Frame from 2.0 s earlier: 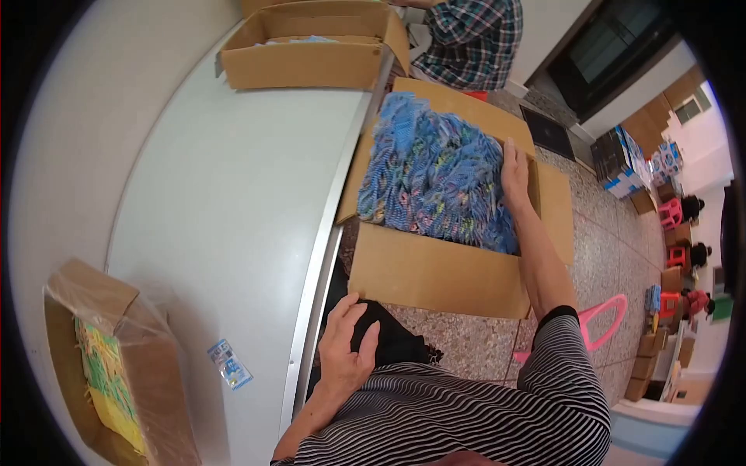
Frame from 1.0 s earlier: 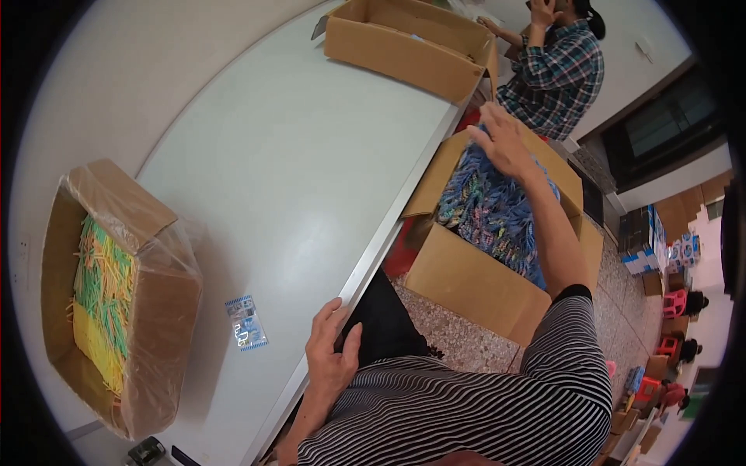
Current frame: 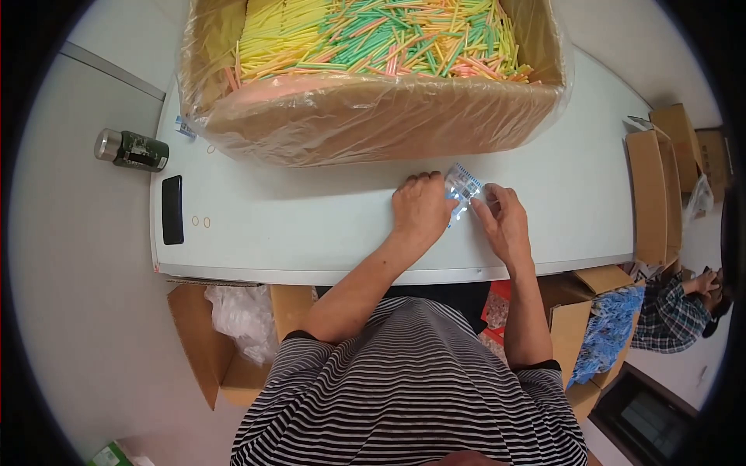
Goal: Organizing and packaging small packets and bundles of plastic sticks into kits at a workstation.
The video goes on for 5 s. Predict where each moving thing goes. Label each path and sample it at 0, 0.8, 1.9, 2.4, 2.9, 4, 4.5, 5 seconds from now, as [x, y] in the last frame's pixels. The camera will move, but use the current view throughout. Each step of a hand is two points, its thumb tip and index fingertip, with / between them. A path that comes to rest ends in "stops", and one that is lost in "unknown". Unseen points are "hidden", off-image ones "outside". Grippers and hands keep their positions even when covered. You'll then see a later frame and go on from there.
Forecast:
clear packet with blue striped edges: [460, 192] [439, 217] [381, 190] [361, 191] [329, 187] [347, 200] [404, 238] [420, 252]
bundle of yellow plastic sticks: hidden hidden hidden outside [453, 203] [446, 183] [464, 192] [457, 196]
left hand: [452, 198]/[436, 184] [437, 224]/[433, 217] [375, 197]/[372, 189] [358, 191]/[350, 182] [319, 189]/[325, 193] [344, 189]/[347, 188] [396, 228]/[401, 230] [422, 242]/[431, 248]
right hand: [478, 204]/[490, 189] [456, 215]/[455, 210] outside outside [449, 200]/[439, 220] [435, 185]/[431, 180] [476, 180]/[460, 178] [472, 184]/[453, 184]

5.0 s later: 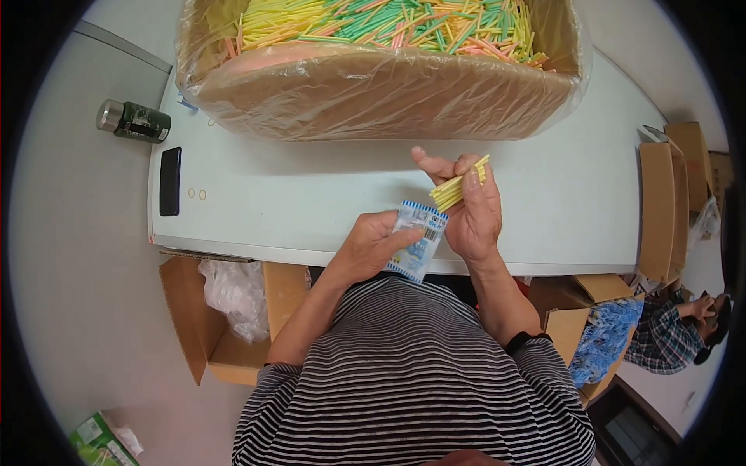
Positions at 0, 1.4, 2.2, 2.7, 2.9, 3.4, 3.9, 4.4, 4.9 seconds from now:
clear packet with blue striped edges: [416, 240] [414, 240] [421, 215] [444, 204] [411, 211] [273, 189] stops
bundle of yellow plastic sticks: [459, 184] [430, 202] [430, 216] [434, 210] [402, 214] [269, 195] stops
stack of blue printed packets: [186, 103] [186, 103] [186, 103] [186, 103] [186, 103] [186, 103] [197, 84] [275, 213] [380, 228]
left hand: [419, 229]/[428, 236] [412, 230]/[409, 218] [417, 219]/[412, 194] [434, 217]/[429, 205] [415, 222]/[410, 210] [269, 183]/[249, 175] [199, 99]/[194, 103] [272, 236]/[279, 216] [364, 253]/[373, 230]
right hand: [476, 173]/[456, 171] [425, 196]/[406, 206] [442, 220]/[441, 210] [450, 202]/[452, 192] [425, 207]/[425, 199] [396, 197]/[398, 193] [407, 184]/[410, 186] [278, 179]/[281, 166] [407, 194]/[386, 197]

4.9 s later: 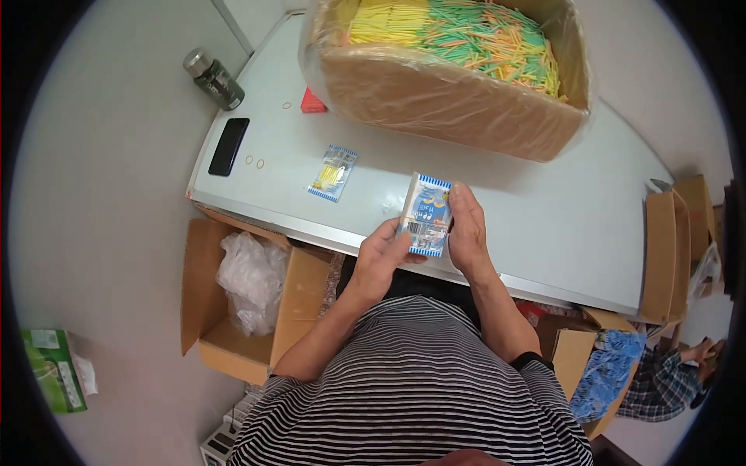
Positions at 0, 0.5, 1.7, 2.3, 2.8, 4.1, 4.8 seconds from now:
stack of blue printed packets: [427, 216] [425, 227] [411, 228] [421, 205] [405, 200] [395, 218] [398, 210]
left hand: [410, 234]/[418, 220] [416, 245]/[411, 230] [376, 223]/[373, 224] [312, 282]/[306, 275] [386, 231]/[380, 212] [388, 226]/[391, 209] [392, 217]/[385, 203]
right hand: [455, 188]/[435, 192] [440, 217]/[439, 194] [422, 243]/[434, 230] [438, 209]/[433, 197] [422, 207]/[418, 197] [425, 241]/[421, 220] [399, 208]/[401, 198]

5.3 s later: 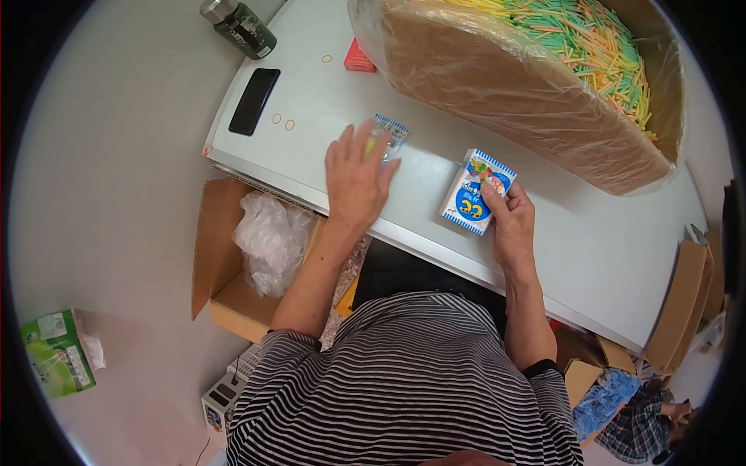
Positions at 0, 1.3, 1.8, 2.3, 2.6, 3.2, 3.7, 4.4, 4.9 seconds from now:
clear packet with blue striped edges: [386, 139] [347, 130] stops
bundle of yellow plastic sticks: [374, 144] [341, 133] stops
stack of blue printed packets: [478, 191] [460, 193] [504, 191] [508, 184] [515, 187] [512, 185] [521, 187] stops
left hand: [388, 160]/[379, 134] [453, 196]/[447, 182] [492, 193]/[477, 179] [502, 185]/[491, 180] [500, 179]/[493, 176] [494, 174]/[489, 175] [502, 181]/[497, 177] [507, 179]/[501, 177] [507, 172]/[491, 161]
right hand: [487, 184]/[483, 176] [465, 186]/[465, 175] [511, 184]/[510, 178] [514, 180]/[525, 179] [533, 191]/[549, 185] [532, 178]/[534, 170] [536, 179]/[531, 185] [527, 185]/[524, 190] [528, 183]/[524, 189]

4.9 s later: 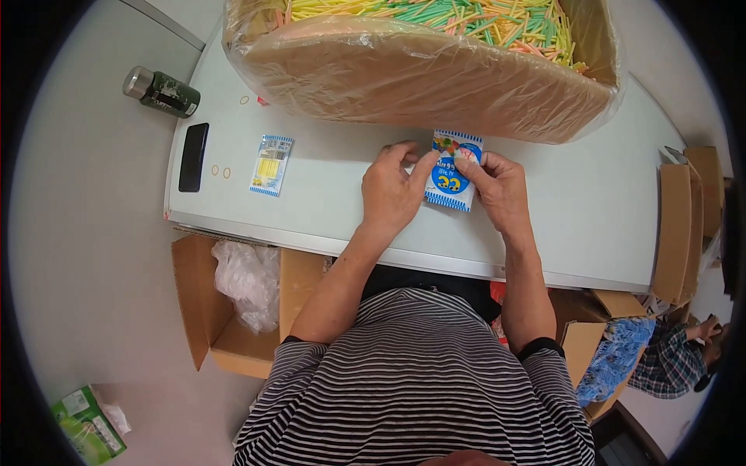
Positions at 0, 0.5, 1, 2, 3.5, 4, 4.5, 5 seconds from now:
stack of blue printed packets: [453, 170] [458, 168] [458, 169] [448, 162] [446, 165] [462, 167] [447, 156] [447, 156]
thin stack of blue printed packets: hidden hidden hidden hidden hidden hidden [460, 161] [462, 206]
left hand: [433, 157]/[417, 150] [448, 174]/[433, 159] [452, 172]/[442, 155] [435, 179]/[434, 151] [432, 153]/[419, 156] [436, 155]/[427, 150] [446, 159]/[441, 154] [457, 175]/[451, 194]
right hand: [459, 161]/[460, 167] [463, 168]/[470, 166] [465, 168]/[476, 158] [474, 164]/[467, 162] [453, 164]/[463, 151] [467, 155]/[476, 143] [484, 153]/[476, 145] [467, 170]/[459, 183]

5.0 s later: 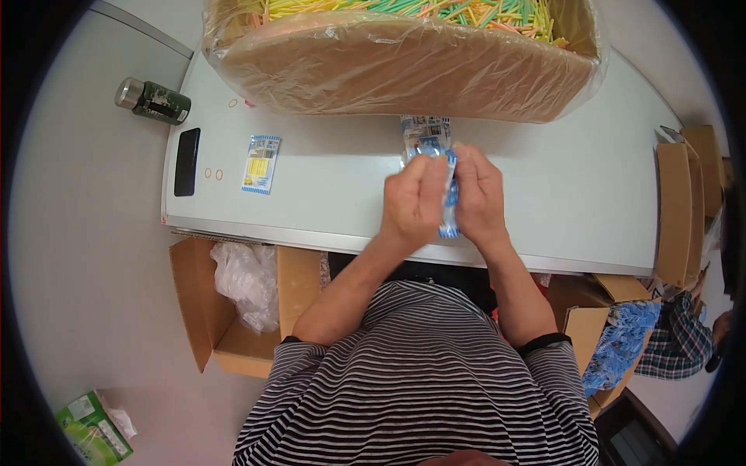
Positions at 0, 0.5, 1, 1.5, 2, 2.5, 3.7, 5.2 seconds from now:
thin stack of blue printed packets: [448, 192] [452, 206] [447, 207] [435, 201] [393, 184] [374, 151] [361, 131] [361, 131]
clear packet with blue striped edges: hidden hidden hidden hidden hidden hidden [382, 162] [393, 187]
left hand: [439, 161]/[435, 181] [444, 185]/[447, 196] [435, 178]/[439, 189] [429, 181]/[433, 190] [390, 172]/[388, 175] [364, 139]/[361, 145] [357, 151]/[359, 149] [387, 178]/[387, 171]
right hand: [449, 155]/[443, 169] [454, 179]/[447, 191] [441, 181]/[438, 194] [428, 177]/[428, 186] [424, 142]/[418, 159] [399, 162]/[405, 123] [402, 151]/[403, 135] [406, 171]/[402, 160]

